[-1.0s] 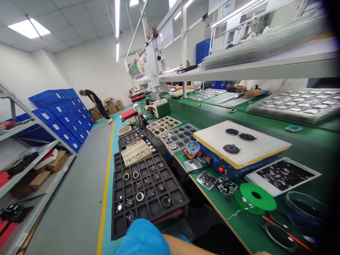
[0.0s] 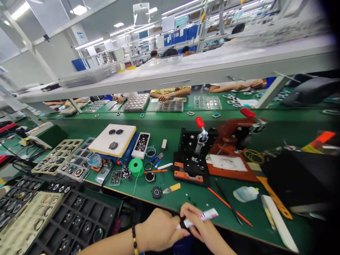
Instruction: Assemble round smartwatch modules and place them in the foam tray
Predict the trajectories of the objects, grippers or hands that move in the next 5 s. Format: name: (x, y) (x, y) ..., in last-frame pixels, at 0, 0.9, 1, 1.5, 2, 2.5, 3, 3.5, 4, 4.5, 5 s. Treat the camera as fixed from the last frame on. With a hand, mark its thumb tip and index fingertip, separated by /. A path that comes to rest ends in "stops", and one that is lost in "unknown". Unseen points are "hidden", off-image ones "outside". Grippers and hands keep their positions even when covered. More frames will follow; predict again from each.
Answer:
white paint marker: (199, 218) (217, 202) (214, 204) (201, 203) (197, 202) stops
round black smartwatch module: (156, 192) (158, 191) (158, 192) (164, 195) (166, 193) stops
small white marker cap: (175, 185) (163, 172) stops
left hand: (186, 235)/(177, 226) (161, 195)/(158, 181) (160, 199)/(158, 187) (166, 199)/(162, 190) (168, 196)/(165, 191) stops
right hand: (183, 208)/(182, 219) (201, 188)/(199, 198) (197, 188)/(194, 196) (182, 191)/(183, 198) (178, 189)/(179, 195) stops

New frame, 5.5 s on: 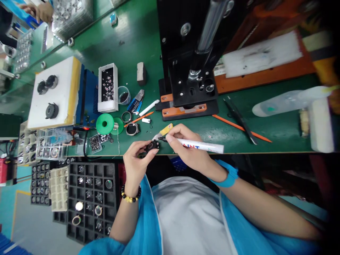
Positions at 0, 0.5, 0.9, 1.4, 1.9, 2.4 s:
white paint marker: (196, 145) (191, 148) (191, 163) (191, 158) (201, 147) (209, 132)
round black smartwatch module: (154, 146) (153, 160) (154, 166) (145, 158) (142, 142) hidden
left hand: (156, 149)/(151, 142) (148, 165)/(151, 153) (150, 172)/(151, 158) (135, 153)/(147, 155) (138, 132)/(138, 127) (148, 126)/(151, 122)
right hand: (166, 136)/(168, 141) (171, 143)/(163, 138) (169, 156)/(160, 148) (171, 152)/(163, 142) (184, 139)/(172, 130) (197, 130)/(184, 131)

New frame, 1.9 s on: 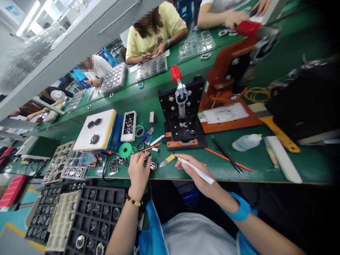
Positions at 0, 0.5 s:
white paint marker: (195, 170) (199, 160)
left hand: (150, 157)/(150, 153) (158, 153)/(160, 150)
right hand: (183, 163)/(175, 157) (190, 157)/(183, 158)

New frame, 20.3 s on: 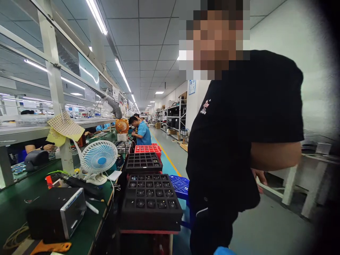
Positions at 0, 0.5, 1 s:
right hand: (162, 199)/(170, 201) outside outside

